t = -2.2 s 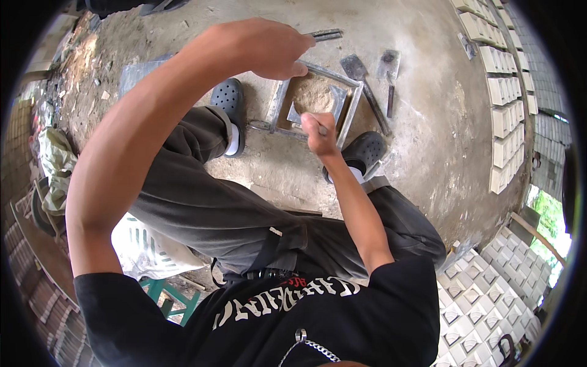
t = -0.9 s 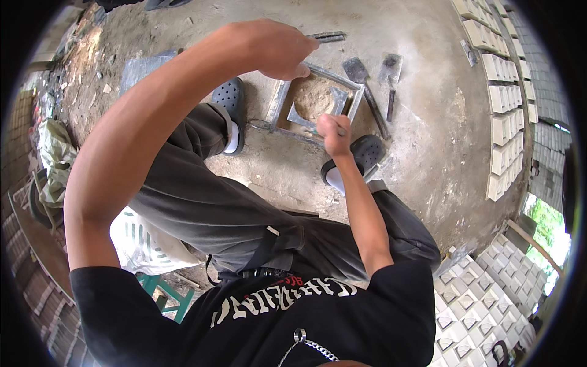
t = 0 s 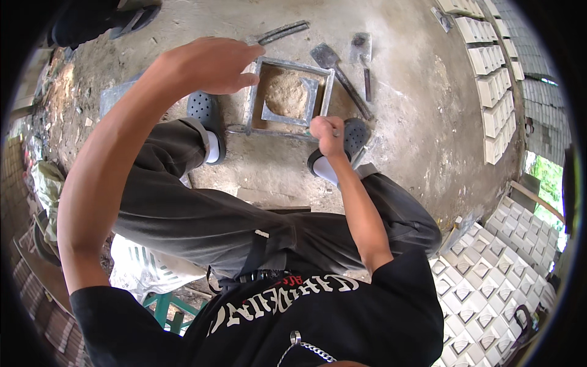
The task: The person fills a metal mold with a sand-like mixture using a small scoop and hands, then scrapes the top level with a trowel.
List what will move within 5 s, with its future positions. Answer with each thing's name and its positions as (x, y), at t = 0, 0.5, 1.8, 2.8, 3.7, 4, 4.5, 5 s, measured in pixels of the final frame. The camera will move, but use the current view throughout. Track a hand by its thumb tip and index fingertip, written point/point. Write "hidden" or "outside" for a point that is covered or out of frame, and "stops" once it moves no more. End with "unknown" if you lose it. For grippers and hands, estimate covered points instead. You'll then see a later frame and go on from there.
small metal tamping tool with green shaft: (321, 133) (317, 130) (283, 153) (313, 129) (321, 129) (324, 128) (323, 132) (322, 134)
right hand: (313, 119)/(321, 132) (307, 118)/(314, 132) (271, 156)/(280, 161) (311, 120)/(316, 135) (318, 116)/(326, 131) (330, 112)/(335, 128) (323, 119)/(328, 134) (318, 121)/(324, 134)

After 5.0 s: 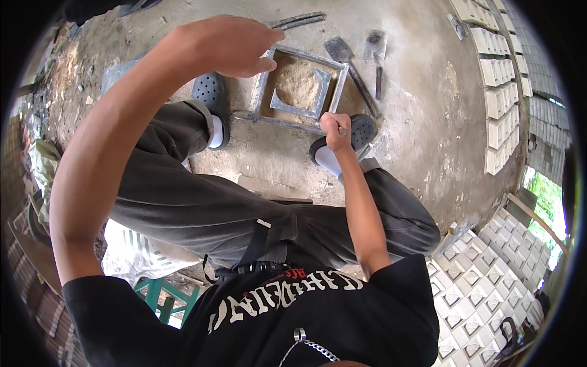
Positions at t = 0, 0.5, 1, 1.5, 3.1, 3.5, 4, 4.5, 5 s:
small metal tamping tool with green shaft: (331, 128) (328, 125) (321, 122) (314, 121) (276, 115) (283, 133) (308, 138) (319, 123) (310, 122)
left hand: (268, 63)/(275, 36) (269, 65)/(276, 38) (268, 61)/(276, 35) (274, 60)/(281, 33) (277, 61)/(281, 40) (272, 64)/(281, 37) (269, 61)/(278, 34) (276, 61)/(283, 35) (280, 59)/(282, 40)
right hand: (328, 115)/(333, 128) (322, 112)/(327, 126) (315, 105)/(321, 121) (308, 104)/(314, 119) (270, 109)/(278, 119) (269, 145)/(277, 150) (289, 131)/(296, 138) (326, 110)/(328, 128) (319, 106)/(318, 124)

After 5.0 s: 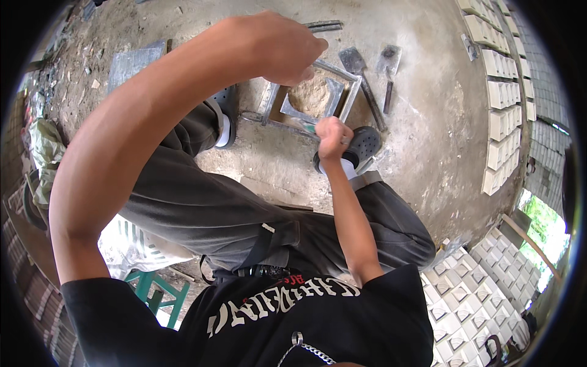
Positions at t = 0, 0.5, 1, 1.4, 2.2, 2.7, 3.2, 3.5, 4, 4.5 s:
small metal tamping tool with green shaft: (321, 131) (326, 135) (337, 156) (325, 153) (317, 155) (319, 145) (339, 144) (340, 138) (330, 131) (345, 138)
left hand: (304, 67)/(307, 47) (298, 65)/(303, 43) (296, 70)/(303, 44) (299, 69)/(308, 44) (293, 73)/(307, 44) (292, 66)/(303, 39) (291, 69)/(305, 42) (292, 70)/(305, 42) (291, 69)/(300, 42) (296, 73)/(304, 47)
right hand: (333, 117)/(329, 135) (321, 125)/(325, 139) (327, 151)/(333, 160) (316, 157)/(324, 161) (304, 161)/(306, 165) (300, 157)/(299, 160) (335, 131)/(337, 144) (341, 128)/(341, 141) (327, 119)/(330, 134) (373, 123)/(359, 139)

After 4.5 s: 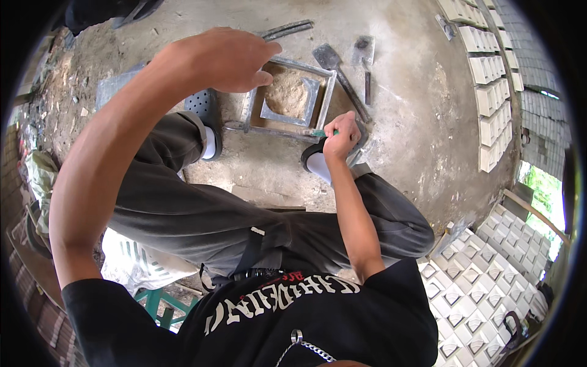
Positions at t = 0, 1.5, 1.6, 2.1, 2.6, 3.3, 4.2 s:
right hand: (352, 114)/(341, 132) (347, 109)/(342, 128) (341, 113)/(337, 130) (337, 117)/(326, 131) (340, 111)/(336, 129) (332, 113)/(330, 131) (348, 110)/(344, 125)

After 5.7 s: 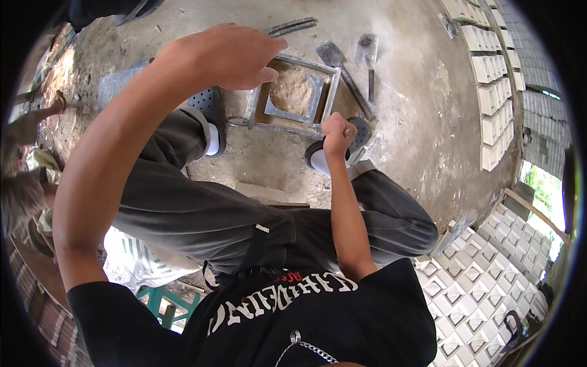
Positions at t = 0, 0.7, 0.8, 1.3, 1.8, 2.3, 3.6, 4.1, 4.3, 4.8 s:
small metal tamping tool with green shaft: (330, 130) (327, 120) (330, 127) (326, 130) (340, 129) (335, 67) (306, 58) (310, 54) (305, 58) (304, 60)
left hand: (267, 72)/(275, 44) (264, 67)/(274, 41) (267, 69)/(277, 42) (265, 72)/(275, 43) (267, 64)/(276, 36) (268, 64)/(277, 34) (238, 65)/(247, 37) (244, 65)/(248, 39) unknown
right hand: (330, 110)/(328, 129) (331, 102)/(331, 123) (329, 109)/(328, 128) (321, 113)/(320, 130) (345, 111)/(335, 127) (339, 50)/(338, 69) (312, 39)/(315, 59) (317, 39)/(317, 57) (307, 41)/(308, 58) (311, 41)/(312, 59)

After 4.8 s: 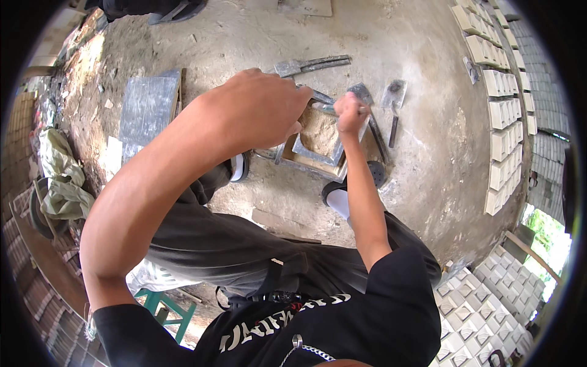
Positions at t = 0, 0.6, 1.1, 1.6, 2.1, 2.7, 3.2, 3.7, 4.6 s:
small metal tamping tool with green shaft: (339, 110) (344, 112) (342, 110) (333, 107) (321, 103) (328, 100) (322, 102) (322, 100) (352, 114)
left hand: (288, 125)/(298, 94) (289, 126)/(298, 96) (289, 122)/(296, 94) (267, 93)/(287, 76) (261, 94)/(285, 80) (260, 91)/(284, 76) (261, 92)/(285, 76) (263, 93)/(285, 78) (263, 87)/(284, 75)
right hand: (349, 91)/(347, 110) (349, 94)/(347, 111) (348, 91)/(351, 108) (341, 90)/(341, 108) (323, 91)/(324, 107) (334, 84)/(336, 104) (326, 86)/(329, 105) (324, 86)/(325, 103) (348, 96)/(346, 113)

